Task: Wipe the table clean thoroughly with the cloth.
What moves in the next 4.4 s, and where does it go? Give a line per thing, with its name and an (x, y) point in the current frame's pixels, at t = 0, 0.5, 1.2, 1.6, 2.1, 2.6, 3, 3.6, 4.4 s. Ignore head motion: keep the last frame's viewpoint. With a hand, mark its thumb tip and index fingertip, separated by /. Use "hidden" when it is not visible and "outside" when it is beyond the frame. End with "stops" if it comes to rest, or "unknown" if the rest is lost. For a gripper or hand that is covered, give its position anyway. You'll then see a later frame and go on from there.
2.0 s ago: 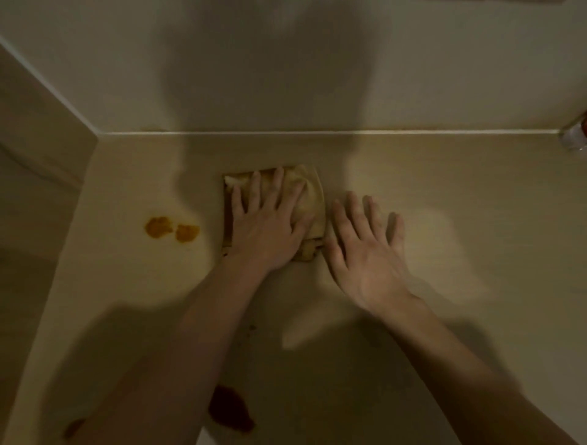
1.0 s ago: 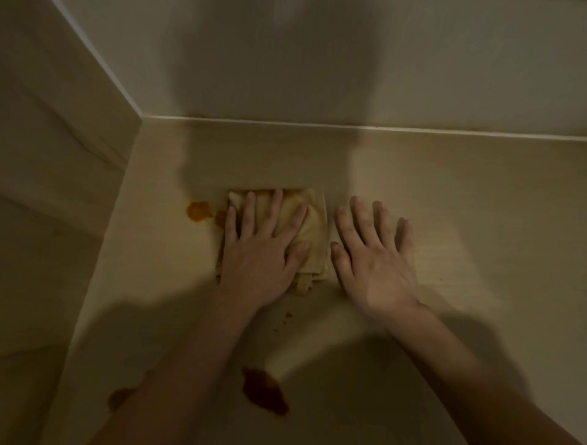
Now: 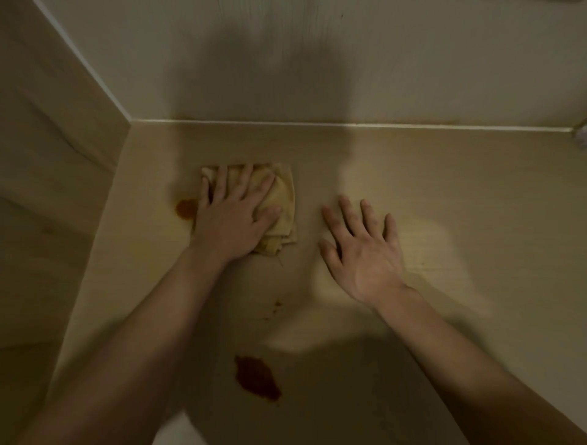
folded stained yellow cloth: (246, 206) (228, 237) (205, 248) (218, 214) (252, 249) (261, 270) (268, 281) (274, 354) (240, 320)
left hand: (278, 206)/(269, 171) (259, 240)/(253, 199) (241, 251)/(233, 211) (252, 218)/(245, 184) (288, 246)/(279, 209) (299, 275)/(289, 234) (308, 282)/(296, 238) (314, 353)/(296, 301) (281, 327)/(268, 274)
right hand: (324, 238)/(327, 203) (324, 239)/(328, 204) (323, 238)/(327, 204) (323, 238)/(326, 204) (323, 239)/(326, 204) (335, 254)/(343, 218) (327, 287)/(325, 246) (348, 326)/(344, 278) (303, 339)/(308, 291)

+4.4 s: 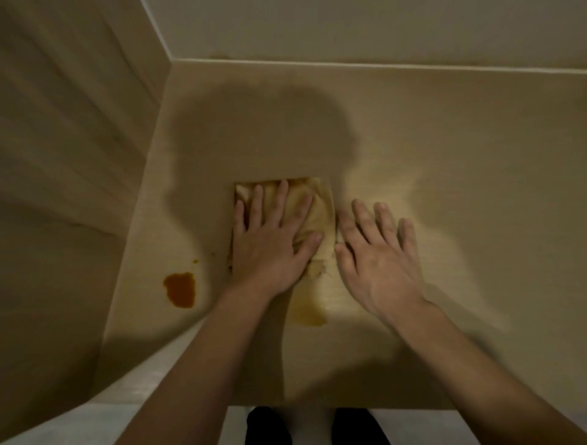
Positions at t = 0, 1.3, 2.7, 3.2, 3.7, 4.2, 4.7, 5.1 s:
folded stained yellow cloth: (283, 227) (273, 294) (190, 270) (183, 322) (196, 256) (203, 241) (217, 157) (224, 122)
left hand: (320, 230)/(307, 189) (310, 304)/(303, 252) (224, 277)/(216, 229) (218, 332)/(211, 284) (229, 262)/(221, 218) (236, 244)/(227, 201) (246, 160)/(236, 128) (252, 126)/(243, 98)
right hand: (340, 241)/(343, 206) (343, 263)/(344, 228) (293, 282)/(299, 242) (290, 284)/(297, 243) (281, 273)/(288, 235) (287, 244)/(293, 209) (308, 195)/(307, 165) (320, 163)/(325, 136)

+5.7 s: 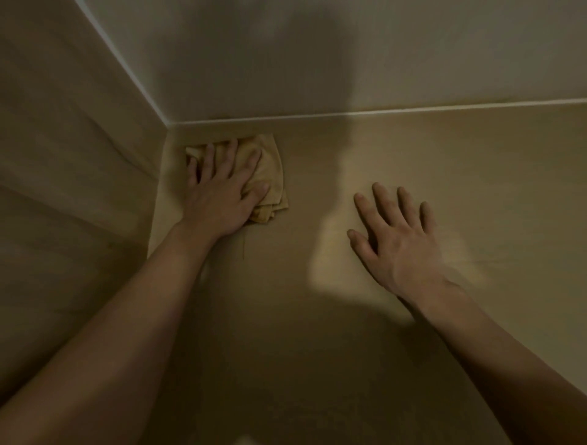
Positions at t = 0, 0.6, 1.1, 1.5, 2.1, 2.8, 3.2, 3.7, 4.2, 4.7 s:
folded stained yellow cloth: (235, 178) (285, 163) (325, 205) (351, 172) (402, 227) (400, 238) (422, 238) (464, 245) (495, 260) (510, 258)
left hand: (265, 183)/(257, 149) (320, 165)/(308, 134) (364, 211)/(349, 173) (391, 175)/(376, 143) (395, 235)/(378, 197) (331, 249)/(317, 210) (349, 254)/(334, 214) (375, 255)/(358, 218) (404, 240)/(383, 205) (432, 242)/(411, 206)
right hand: (353, 231)/(360, 194) (387, 240)/(393, 199) (407, 241)/(412, 199) (433, 236)/(435, 201) (468, 244)/(462, 217) (350, 251)/(357, 206) (372, 241)/(380, 200) (416, 247)/(419, 205) (448, 271)/(450, 222) (464, 272)/(459, 224)

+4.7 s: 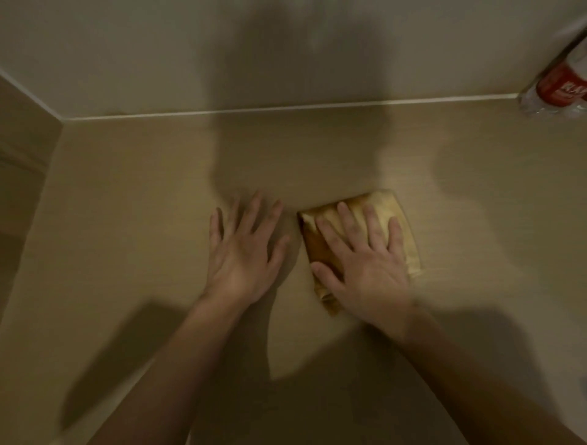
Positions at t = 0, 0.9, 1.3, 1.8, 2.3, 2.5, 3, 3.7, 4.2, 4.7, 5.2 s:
folded stained yellow cloth: (359, 247) (403, 247) (404, 229) (413, 259) (430, 221) (461, 248) (454, 232) (467, 225) (520, 199) (557, 194) (577, 197)
left hand: (283, 232)/(277, 198) (323, 225)/(313, 194) (320, 236)/(312, 201) (334, 239)/(323, 203) (359, 233)/(341, 196) (383, 225)/(361, 186) (398, 221)/(379, 183) (407, 222)/(387, 184) (476, 204)/(454, 165) (514, 203)/(488, 164) (533, 203)/(499, 165)
right hand: (314, 259)/(322, 215) (358, 257)/(366, 213) (358, 229)/(371, 192) (373, 260)/(379, 219) (389, 231)/(389, 193) (418, 262)/(414, 223) (412, 244)/(410, 206) (429, 240)/(420, 205) (480, 215)/(473, 175) (521, 204)/(509, 166) (543, 211)/(528, 172)

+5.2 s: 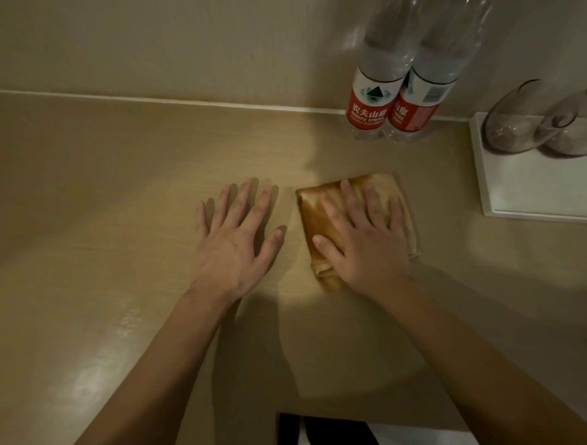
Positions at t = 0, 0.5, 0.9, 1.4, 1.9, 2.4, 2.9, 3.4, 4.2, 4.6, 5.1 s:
folded stained yellow cloth: (358, 227) (352, 248) (376, 213) (413, 236) (435, 263) (426, 292) (428, 280) (481, 301) (533, 286) (578, 304) outside
left hand: (278, 227)/(268, 184) (284, 236)/(278, 192) (285, 231)/(280, 186) (336, 226)/(325, 184) (356, 238)/(342, 196) (343, 256)/(335, 212) (361, 267)/(351, 220) (420, 278)/(406, 231) (472, 272)/(461, 227) (503, 279)/(488, 233) (531, 283)/(515, 236)
right hand: (315, 237)/(324, 195) (308, 259)/(322, 215) (333, 211)/(352, 173) (369, 243)/(379, 202) (392, 273)/(394, 226) (381, 306)/(385, 260) (381, 291)/(389, 246) (438, 312)/(434, 262) (489, 295)/(487, 246) (530, 305)/(530, 254) (575, 343)/(565, 288)

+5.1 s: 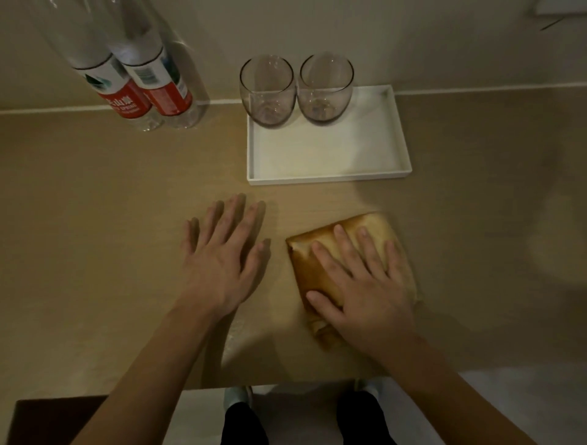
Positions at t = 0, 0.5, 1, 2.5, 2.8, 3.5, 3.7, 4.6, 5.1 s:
folded stained yellow cloth: (352, 275) (369, 280) (375, 266) (454, 225) (443, 244) (477, 256) (505, 230) (487, 221) (513, 188)
left hand: (259, 239)/(254, 199) (277, 241)/(272, 201) (300, 239)/(295, 197) (357, 215)/(346, 173) (368, 219)/(360, 176) (411, 209)/(389, 169) (412, 202)/(398, 158) (433, 181)/(413, 141) (437, 174)/(419, 133)
right hand: (310, 290)/(317, 242) (325, 300)/(331, 254) (331, 283)/(338, 235) (411, 231)/(420, 193) (399, 258)/(405, 216) (441, 274)/(433, 232) (464, 239)/(464, 196) (449, 236)/(447, 195) (468, 195)/(474, 155)

